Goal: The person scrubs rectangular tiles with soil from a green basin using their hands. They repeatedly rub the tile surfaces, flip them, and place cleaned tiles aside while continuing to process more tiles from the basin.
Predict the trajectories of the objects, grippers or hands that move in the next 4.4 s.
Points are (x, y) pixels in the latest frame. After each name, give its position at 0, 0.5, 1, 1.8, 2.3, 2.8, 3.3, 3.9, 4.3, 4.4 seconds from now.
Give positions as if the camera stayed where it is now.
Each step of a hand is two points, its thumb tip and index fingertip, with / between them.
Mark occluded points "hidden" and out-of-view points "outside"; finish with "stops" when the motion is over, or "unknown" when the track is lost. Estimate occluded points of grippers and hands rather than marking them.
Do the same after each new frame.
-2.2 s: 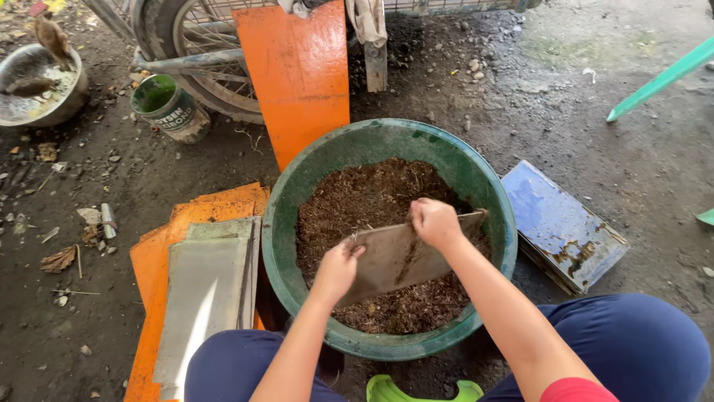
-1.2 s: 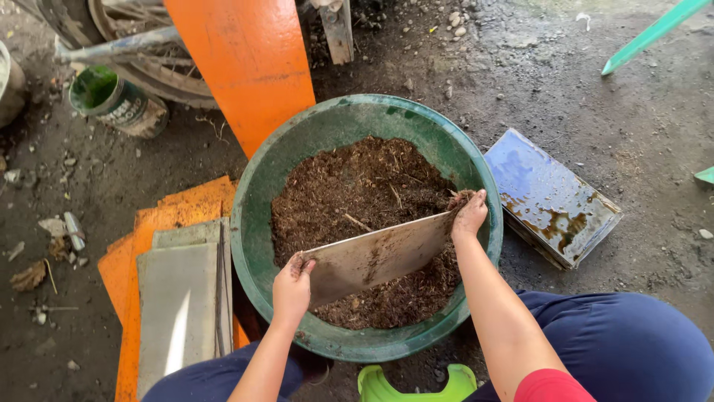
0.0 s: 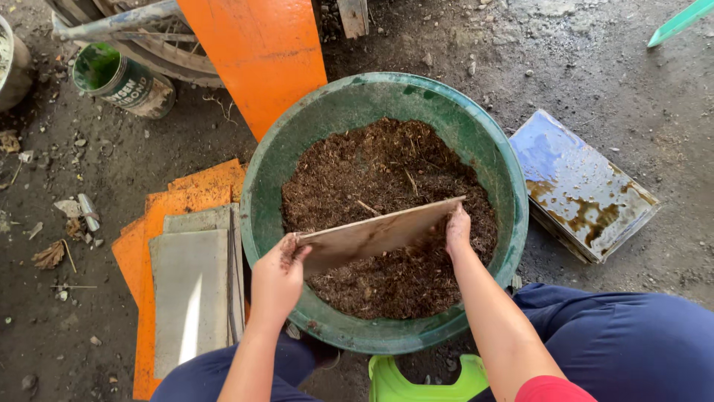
gray rectangular tile: (379, 237) (326, 246) (316, 262) (365, 248) (351, 257) (361, 254) stops
left hand: (305, 254)/(305, 243) (297, 275)/(321, 268) (289, 258)/(279, 253) (329, 253)/(324, 242) (316, 259)/(310, 256) (326, 257)/(315, 246) (335, 259)/(324, 248) (353, 275)/(332, 249) (345, 268)/(320, 245) (340, 269)/(320, 247)
right hand: (452, 193)/(441, 193) (410, 305)/(407, 253) (416, 274)/(408, 249) (372, 246)/(372, 211) (388, 242)/(393, 230) (328, 246)/(335, 214) (363, 238)/(364, 228) (380, 207)/(378, 196) (359, 255)/(357, 239) (356, 237)/(349, 218)

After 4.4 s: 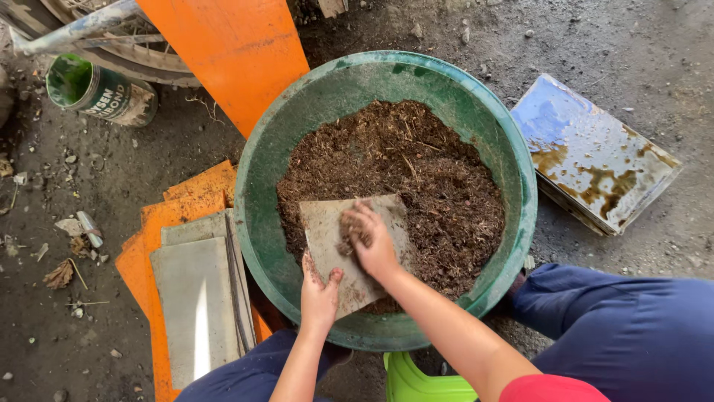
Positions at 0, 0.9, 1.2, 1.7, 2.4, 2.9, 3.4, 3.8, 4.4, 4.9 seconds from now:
gray rectangular tile: (357, 250) (366, 241) (365, 231) (360, 240) (319, 241) (305, 244) (286, 247) (74, 248) (223, 286) (213, 246)
left hand: (342, 267)/(319, 246) (312, 260)/(320, 253) (312, 254)/(329, 250) (333, 252)/(336, 253) (291, 313)/(287, 295) (275, 306)/(271, 291) (225, 342)/(214, 312) outside/(24, 382) (191, 352)/(188, 366) (204, 213)/(144, 184)
right hand: (355, 232)/(346, 214) (417, 256)/(426, 236) (379, 259)/(382, 250) (409, 255)/(402, 239) (399, 207)/(401, 190) (379, 231)/(379, 217) (419, 195)/(418, 184) (416, 226)/(417, 215) (429, 225)/(430, 214) (422, 224)/(420, 199)

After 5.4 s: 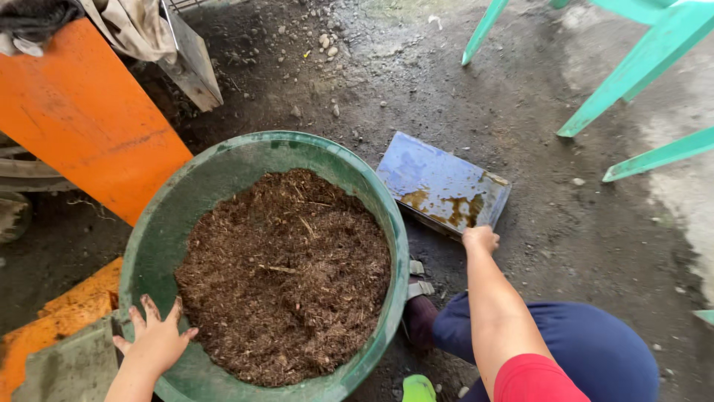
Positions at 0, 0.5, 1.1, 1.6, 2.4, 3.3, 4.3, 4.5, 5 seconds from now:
gray rectangular tile with oily stains: (442, 184) (442, 184) (442, 184) (442, 184) (441, 186) (459, 113) (160, 319) (117, 344) (72, 363)
left hand: (199, 327)/(178, 298) (196, 326)/(178, 298) (199, 325)/(183, 299) (198, 326)/(182, 299) (193, 337)/(174, 308) (194, 317)/(175, 279) (83, 356)/(90, 344) (37, 392)/(38, 381) outside
right hand: (466, 225)/(478, 226) (474, 229)/(488, 235) (476, 224)/(497, 239) (477, 223)/(493, 238) (479, 230)/(478, 245) (498, 151)/(489, 152) (314, 334)/(310, 303) (338, 358)/(303, 331) (334, 356)/(293, 351)

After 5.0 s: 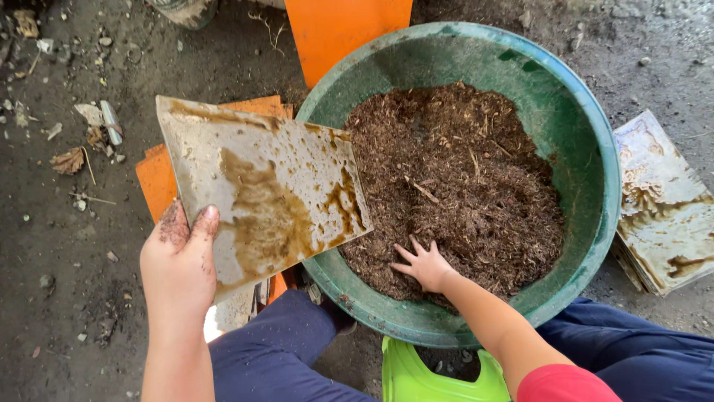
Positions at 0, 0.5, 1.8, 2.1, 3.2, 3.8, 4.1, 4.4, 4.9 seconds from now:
gray rectangular tile with oily stains: (266, 190) (307, 193) (416, 231) (421, 233) (426, 233) (439, 226) (442, 222) (444, 214) (435, 240)
left hand: (211, 212)/(209, 199) (259, 206)/(255, 195) (381, 225)/(361, 207) (389, 229)/(365, 209) (407, 253)/(374, 213) (428, 259)/(385, 209) (426, 242)/(393, 198) (412, 227)/(390, 195) (422, 268)/(391, 223)
right hand: (423, 289)/(390, 264) (434, 271)/(423, 250) (451, 229)/(456, 226) (420, 249)/(433, 233) (472, 184)/(484, 169) (405, 174)/(399, 142) (406, 210)/(408, 180) (408, 229)/(406, 198) (476, 165)/(478, 150)

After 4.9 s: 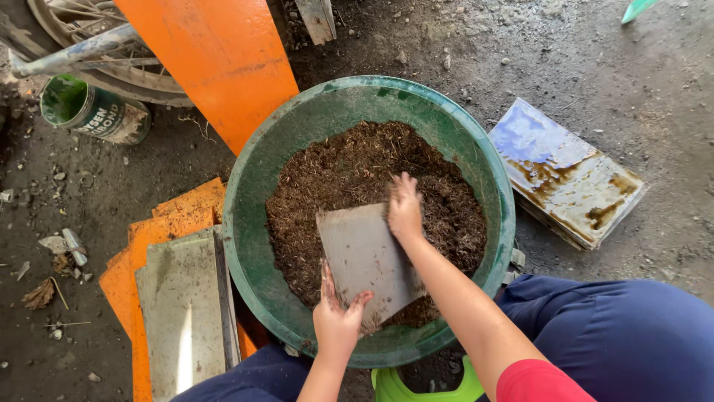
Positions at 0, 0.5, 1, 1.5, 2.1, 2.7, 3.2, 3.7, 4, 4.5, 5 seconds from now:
gray rectangular tile with oily stains: (368, 264) (362, 268) (362, 255) (359, 248) (361, 251) (356, 265) (349, 269) (310, 275) (350, 274) (350, 278) (361, 255)
left hand: (363, 292)/(326, 260) (324, 294)/(308, 279) (315, 264)/(309, 258) (306, 254)/(312, 250) (304, 264)/(319, 259) (313, 281)/(307, 277) (307, 287)/(296, 279) (257, 313)/(249, 300) (307, 297)/(294, 289) (310, 310)/(299, 301) (294, 275)/(314, 262)
right hand: (393, 188)/(393, 174) (420, 236)/(423, 216) (426, 265)/(427, 241) (393, 250)/(397, 222) (357, 281)/(348, 268) (341, 238)/(336, 231) (422, 254)/(423, 237) (413, 252)/(418, 236) (342, 251)/(348, 227) (413, 231)/(415, 221) (416, 265)/(426, 260)

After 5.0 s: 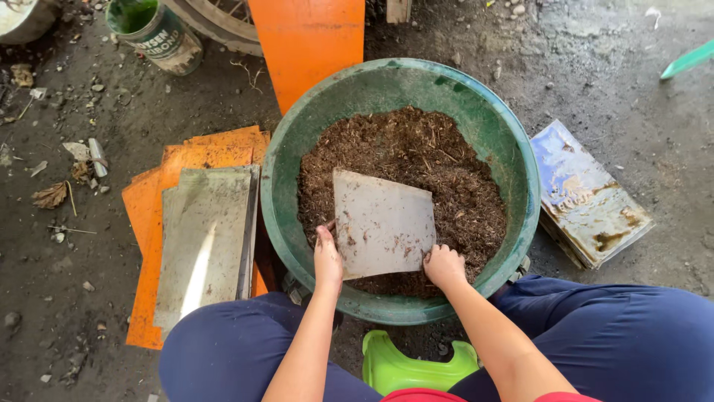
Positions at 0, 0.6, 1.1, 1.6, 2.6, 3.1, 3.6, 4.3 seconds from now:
gray rectangular tile with oily stains: (383, 226) (385, 218) (383, 217) (386, 215) (374, 231) (377, 232) (374, 230) (398, 200)
left hand: (319, 226)/(334, 223) (334, 215)/(346, 211) (333, 212)/(340, 206) (339, 216)/(343, 206) (331, 246)/(327, 230) (331, 249)/(325, 232) (341, 242)/(328, 221) (346, 212)/(356, 198)
right hand: (426, 250)/(436, 248) (354, 236)/(351, 216) (353, 259)/(350, 235) (358, 223)/(356, 201) (368, 235)/(365, 225) (354, 212)/(352, 195) (426, 241)/(430, 226) (415, 288)/(423, 248)

